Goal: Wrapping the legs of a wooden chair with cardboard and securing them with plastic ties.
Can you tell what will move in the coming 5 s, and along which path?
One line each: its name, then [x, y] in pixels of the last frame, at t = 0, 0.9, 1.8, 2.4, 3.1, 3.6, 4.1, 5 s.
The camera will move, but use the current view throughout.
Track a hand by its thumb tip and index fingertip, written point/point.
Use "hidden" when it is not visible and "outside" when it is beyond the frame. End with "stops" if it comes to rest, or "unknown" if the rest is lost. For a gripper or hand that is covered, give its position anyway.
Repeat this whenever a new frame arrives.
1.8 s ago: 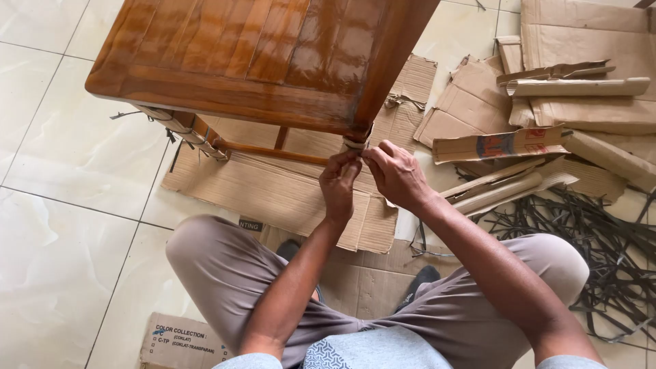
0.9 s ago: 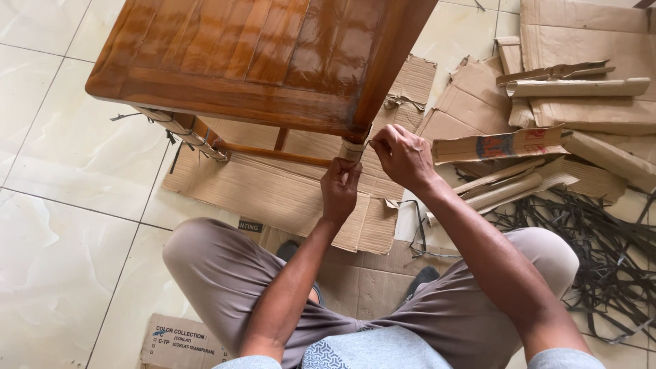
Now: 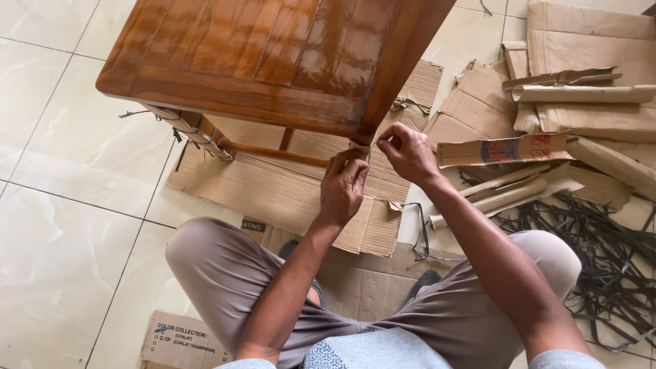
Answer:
left hand: [369, 165]/[367, 168] [372, 163]/[371, 164] [373, 154]/[374, 150] [362, 151]/[367, 145] [365, 150]/[365, 146] [364, 150]/[366, 145] [365, 151]/[367, 147] [361, 154]/[362, 157]
right hand: [381, 147]/[382, 142] [377, 151]/[373, 145] [371, 155]/[367, 150] [371, 156]/[369, 150] [373, 152]/[377, 145] [372, 153]/[371, 146] [370, 156]/[369, 147] [368, 159]/[366, 154]

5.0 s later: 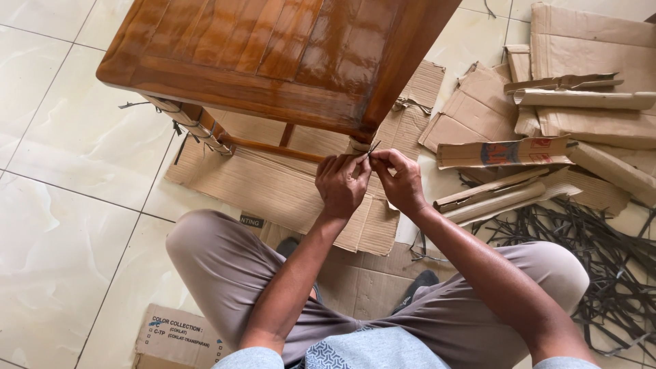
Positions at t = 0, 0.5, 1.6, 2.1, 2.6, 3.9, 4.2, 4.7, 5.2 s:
thin black plastic tie: [432, 258] [432, 258] [432, 258] [432, 258] [432, 258] [406, 230] [402, 235] [411, 220] [390, 198]
wide black plastic strip: [422, 241] [422, 241] [422, 241] [422, 241] [428, 222] [467, 182] [459, 183] [443, 186] [432, 251]
left hand: [366, 156]/[367, 159] [360, 156]/[362, 160] [372, 157]/[354, 161] [379, 201]/[371, 205] [385, 233]/[382, 231] [398, 211]/[398, 221] [396, 210]/[396, 222] [394, 196]/[397, 207] [376, 184]/[380, 190]
right hand: [373, 161]/[371, 156] [373, 159]/[373, 155] [375, 177]/[373, 172] [427, 210]/[427, 206] [423, 249]/[422, 242] [446, 175]/[448, 171] [442, 175]/[441, 177] [435, 188]/[444, 180] [394, 194]/[398, 198]

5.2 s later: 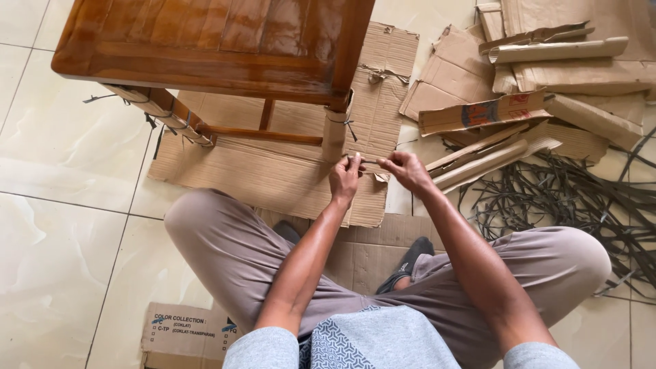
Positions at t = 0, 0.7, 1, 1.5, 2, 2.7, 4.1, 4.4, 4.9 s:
thin black plastic tie: [370, 161] [372, 162] [366, 160] [322, 121] [355, 135] [346, 167] [342, 162] stops
left hand: [359, 155]/[365, 160] [326, 125]/[322, 117] [334, 121]/[333, 122] [324, 126]/[324, 130] [337, 144]/[338, 143] [347, 146]/[344, 149] [351, 158]/[347, 148] [350, 163]/[350, 156] [348, 162]/[348, 157]
right hand: [378, 164]/[383, 168] [376, 111]/[377, 114] [354, 118]/[350, 118] [359, 118]/[356, 121] [366, 135]/[363, 138] [350, 157]/[351, 162] [356, 157]/[352, 151] stops

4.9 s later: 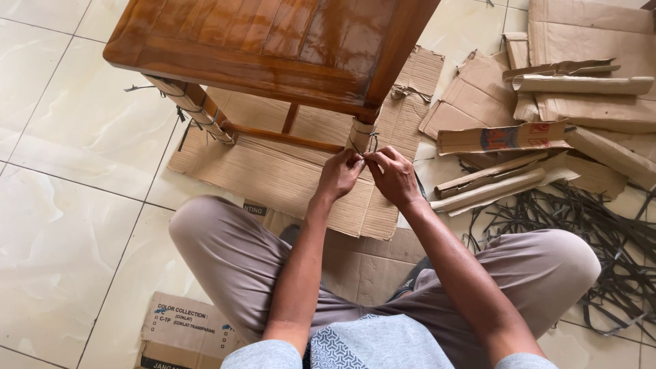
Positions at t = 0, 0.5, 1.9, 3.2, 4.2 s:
thin black plastic tie: [363, 156] [365, 153] [363, 152] [375, 141] [374, 143]
right hand: [368, 159]/[366, 157] [368, 157]/[366, 156] [368, 158]/[368, 155] [381, 144]/[387, 145] [378, 153]/[376, 148]

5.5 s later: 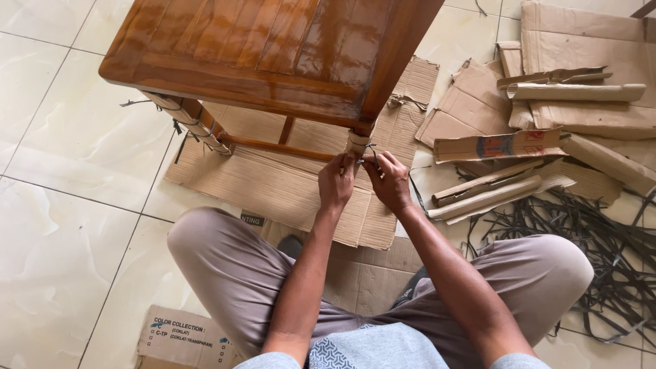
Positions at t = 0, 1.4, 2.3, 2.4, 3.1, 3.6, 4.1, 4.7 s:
left hand: [353, 155]/[355, 161] [362, 155]/[356, 161] [357, 169]/[361, 163] [358, 169]/[357, 159] [356, 164]/[355, 162] [353, 163]/[351, 159] [357, 163]/[354, 160] [376, 229]/[377, 220]
right hand: [363, 162]/[363, 158] [363, 161]/[368, 158] [362, 164]/[363, 159] [363, 165]/[362, 160] [362, 167]/[363, 159] [375, 156]/[377, 156] [377, 159]/[381, 159] [415, 198]/[420, 194]

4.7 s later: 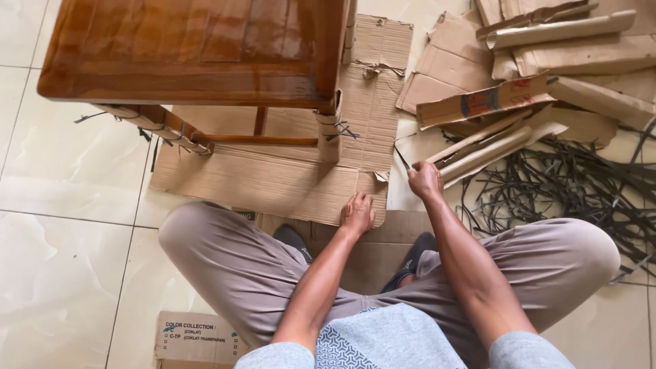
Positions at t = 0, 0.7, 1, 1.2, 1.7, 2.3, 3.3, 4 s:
thin black plastic tie: hidden hidden [461, 197] [444, 190] [386, 168] [368, 136] [363, 144] [341, 166]
left hand: [371, 210]/[372, 201] [380, 205]/[379, 202] [382, 208]/[381, 205] [383, 207]/[382, 205] [389, 170]/[389, 171] [312, 154]/[314, 150] [321, 158]/[321, 153] [343, 164]/[336, 158]
right hand: [408, 173]/[413, 168] [453, 199]/[464, 199] [454, 214]/[468, 217] [435, 195]/[435, 193] [388, 177]/[392, 168] [387, 141]/[389, 145] [362, 139]/[360, 142] [344, 171]/[345, 172]

